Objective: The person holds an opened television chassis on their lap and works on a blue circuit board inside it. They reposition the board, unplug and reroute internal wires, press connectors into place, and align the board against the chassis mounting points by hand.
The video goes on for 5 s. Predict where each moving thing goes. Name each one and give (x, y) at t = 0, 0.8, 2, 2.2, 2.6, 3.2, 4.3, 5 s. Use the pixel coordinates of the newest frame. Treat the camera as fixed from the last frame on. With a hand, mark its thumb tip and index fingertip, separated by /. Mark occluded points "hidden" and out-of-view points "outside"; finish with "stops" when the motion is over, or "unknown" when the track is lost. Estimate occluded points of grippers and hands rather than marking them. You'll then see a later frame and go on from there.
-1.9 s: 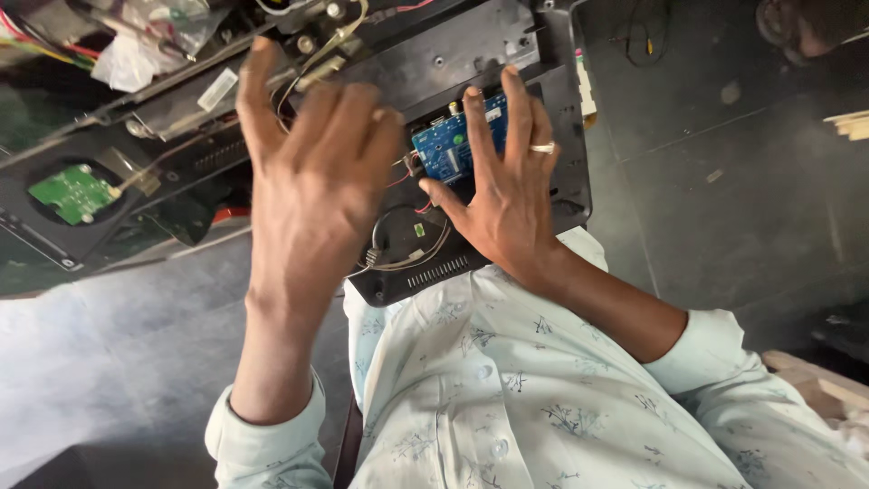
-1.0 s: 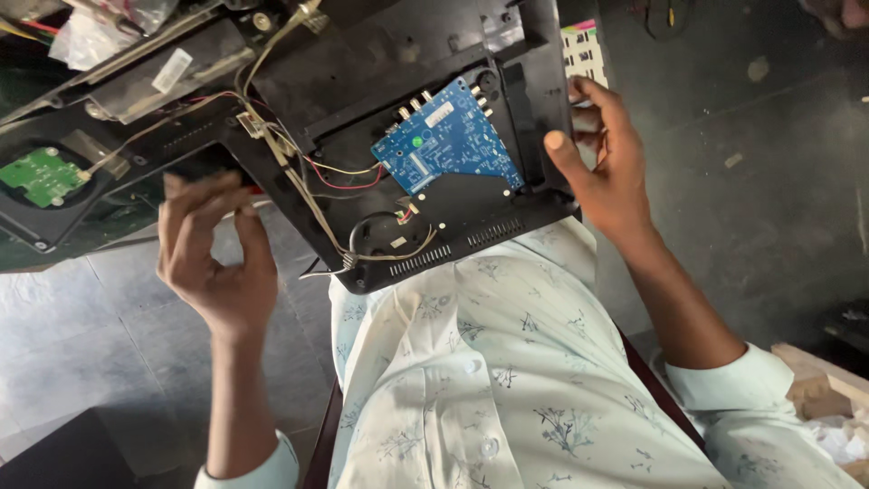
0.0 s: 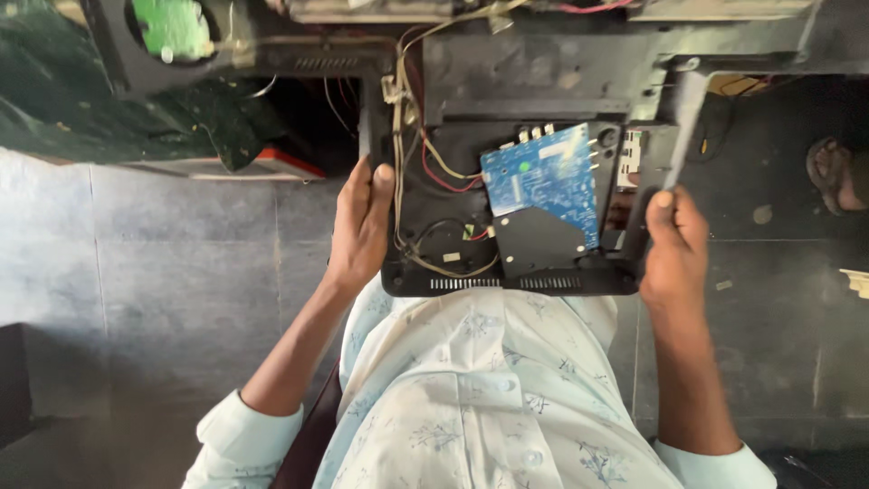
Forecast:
black television chassis: (523, 84) (519, 87) (472, 72) (456, 67) (434, 78) (450, 69) (486, 83) (480, 83)
blue circuit board: (546, 183) (546, 183) (546, 183) (484, 165) (496, 170) (528, 145) (583, 136) (583, 130)
wire with white connector: (392, 88) (392, 88) (392, 88) (392, 88) (392, 88) (392, 88) (385, 134) (378, 137)
left hand: (384, 168)/(398, 155) (385, 142)/(404, 139) (309, 91)/(345, 80) (310, 116)/(348, 98) (315, 135)/(358, 119) (325, 130)/(364, 117) (403, 149)/(425, 139) (398, 141)/(408, 131)
right hand: (659, 189)/(630, 178) (675, 160)/(640, 151) (559, 196)/(642, 141) (460, 232)/(534, 160) (459, 243)/(528, 162) (477, 215)/(564, 141) (527, 205)/(626, 127) (524, 198)/(624, 126)

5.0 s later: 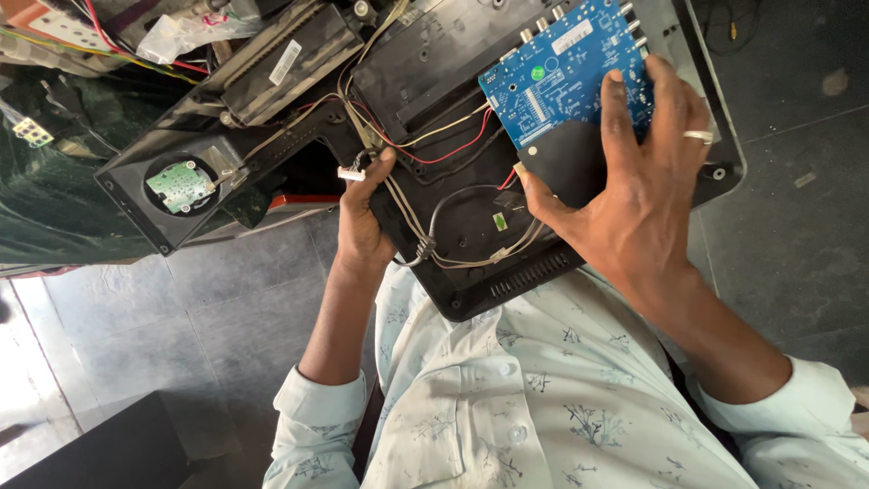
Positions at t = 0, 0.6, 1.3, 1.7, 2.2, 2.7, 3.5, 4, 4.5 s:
black television chassis: (451, 71) (452, 71) (453, 74) (458, 69) (501, 42) (513, 29) (480, 58) stops
blue circuit board: (570, 88) (569, 82) (575, 97) (574, 97) (600, 84) (613, 81) (584, 100) (586, 97) (581, 101)
left hand: (387, 158)/(394, 144) (395, 158)/(403, 145) (398, 159)/(397, 145) (398, 159)/(402, 148) (413, 149)/(407, 136) (412, 90)/(390, 91) (377, 102)/(369, 111) (381, 93)/(374, 107) (376, 86)/(368, 101)
right hand: (528, 180)/(611, 73) (528, 174)/(612, 70) (531, 179)/(614, 97) (534, 180)/(613, 101) (565, 170)/(644, 86) (582, 170)/(648, 76) (554, 192)/(617, 96) stops

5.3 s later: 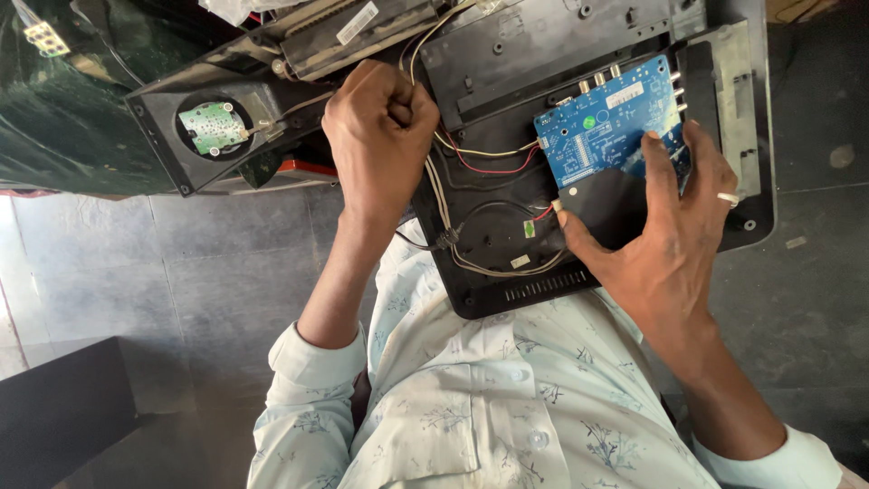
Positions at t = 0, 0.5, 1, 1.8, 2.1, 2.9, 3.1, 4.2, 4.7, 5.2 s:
black television chassis: (521, 68) (523, 68) (526, 65) (525, 68) (526, 66) (515, 75) (507, 80) (508, 42) (506, 35) (516, 43)
blue circuit board: (614, 137) (616, 136) (629, 135) (626, 133) (634, 129) (627, 130) (611, 127) (561, 123) (554, 123) (552, 123)
wire with white connector: (405, 115) (403, 96) (417, 110) (420, 112) (417, 130) (422, 154) (408, 158) (395, 191) stops
left hand: (414, 85)/(402, 97) (411, 87)/(407, 64) (417, 95)/(419, 73) (429, 102)/(421, 89) (440, 114)/(430, 103) (458, 150)/(431, 130) (444, 152)/(422, 135) (512, 80)/outside (498, 75)/outside (510, 69)/(535, 6)
right hand: (572, 217)/(647, 145) (570, 218)/(650, 145) (576, 217)/(662, 146) (573, 211)/(660, 142) (577, 210)/(668, 142) (570, 206)/(663, 142) (555, 203)/(646, 133) (507, 210)/(599, 126) (498, 209)/(588, 124) (495, 209)/(586, 126)

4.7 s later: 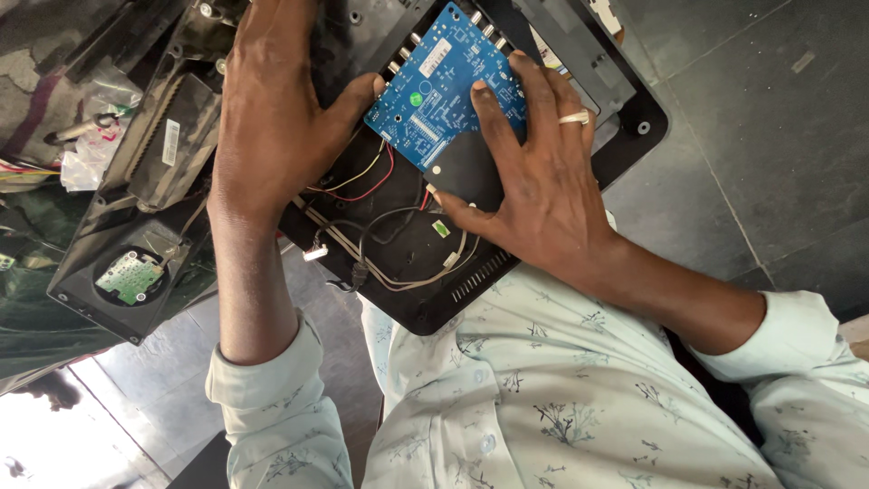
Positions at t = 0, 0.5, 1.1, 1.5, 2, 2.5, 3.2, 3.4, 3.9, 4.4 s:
black television chassis: (353, 52) (359, 60) (360, 61) (360, 62) (361, 59) (361, 56) (335, 57) (338, 52) (366, 48) (374, 55)
blue circuit board: (451, 99) (448, 101) (451, 101) (452, 96) (449, 96) (449, 98) (448, 111) (453, 107) (485, 121) (502, 109)
left hand: (371, 87)/outside (370, 83)/(351, 20) (364, 83)/(357, 27) (369, 81)/(355, 27) (357, 85)/(344, 45) (362, 91)/(342, 41) (353, 110)/(349, 60) (360, 114)/(356, 61) (392, 104)/(388, 72) (405, 113)/(399, 65)
right hand: (445, 201)/(480, 85) (442, 203)/(479, 88) (447, 204)/(487, 92) (447, 199)/(486, 87) (439, 198)/(483, 86) (442, 200)/(485, 91) (443, 207)/(483, 105) (450, 207)/(487, 101) (486, 219)/(520, 114) (496, 211)/(538, 101)

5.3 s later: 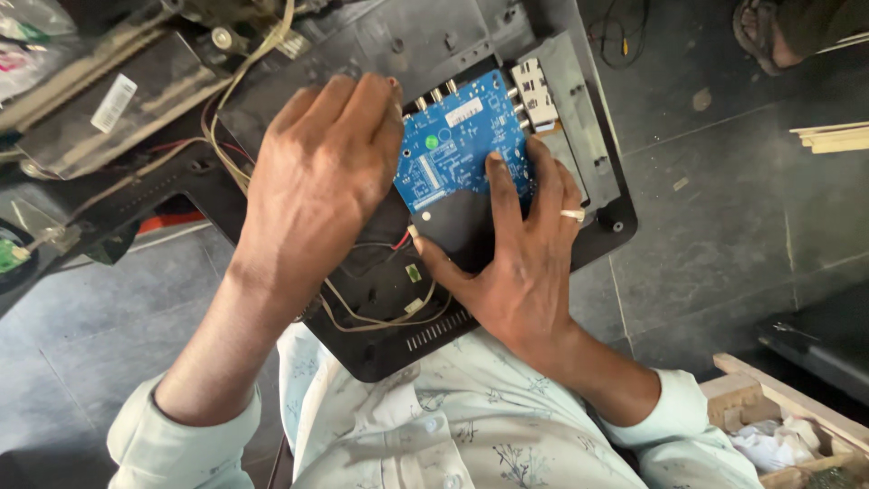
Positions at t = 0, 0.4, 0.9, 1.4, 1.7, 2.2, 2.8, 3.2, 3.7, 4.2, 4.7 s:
black television chassis: (364, 71) (381, 103) (383, 118) (387, 81) (393, 85) (390, 81) (363, 56) (358, 62) (356, 51) (385, 69) (424, 83)
blue circuit board: (462, 152) (469, 152) (467, 148) (472, 146) (471, 143) (464, 143) (453, 140) (454, 140) (452, 142) (471, 160) (500, 167)
left hand: (379, 124)/(379, 99) (377, 132)/(381, 107) (368, 129)/(379, 105) (378, 120)/(382, 85) (373, 125)/(377, 86) (362, 120)/(374, 80) (344, 125)/(370, 69) (345, 125)/(373, 68) (342, 139)/(371, 76) (377, 149)/(398, 100) (430, 145)/(426, 13)
right hand: (424, 247)/(495, 155) (427, 246)/(500, 158) (428, 241)/(503, 154) (433, 239)/(510, 151) (428, 234)/(509, 150) (419, 229)/(499, 148) (419, 230)/(492, 142) (420, 229)/(492, 143) (419, 232)/(490, 146) (441, 243)/(512, 160) (462, 247)/(535, 169)

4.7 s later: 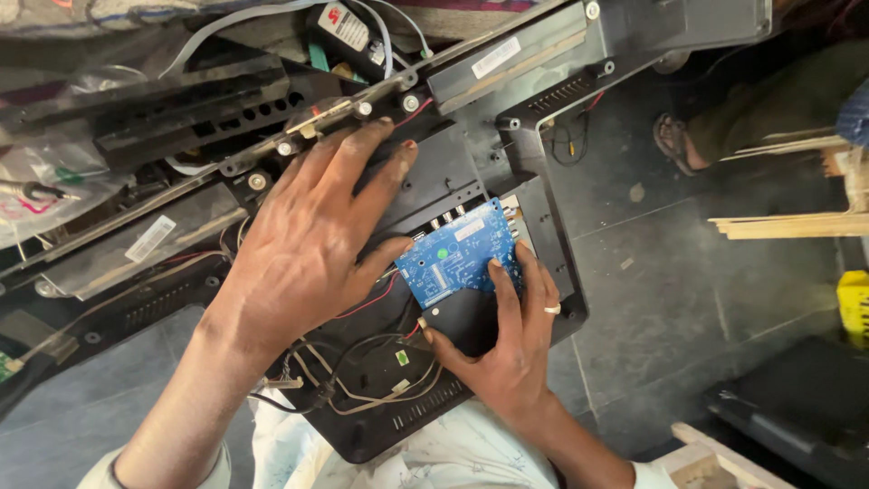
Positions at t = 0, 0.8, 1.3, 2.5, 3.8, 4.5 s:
black television chassis: (401, 197) (410, 198) (408, 195) (380, 186) (368, 171) (377, 179)
blue circuit board: (464, 258) (495, 264) (490, 256) (436, 231) (425, 226) (433, 231)
left hand: (404, 246)/(404, 146) (441, 244)/(432, 175) (433, 238)/(428, 172) (358, 224)/(363, 163) (371, 206)/(364, 147) (378, 210)/(377, 151)
right hand: (432, 329)/(495, 263) (456, 330)/(524, 263) (452, 321)/(515, 258) (401, 294)/(466, 236) (394, 293)/(458, 230) (399, 301)/(464, 231)

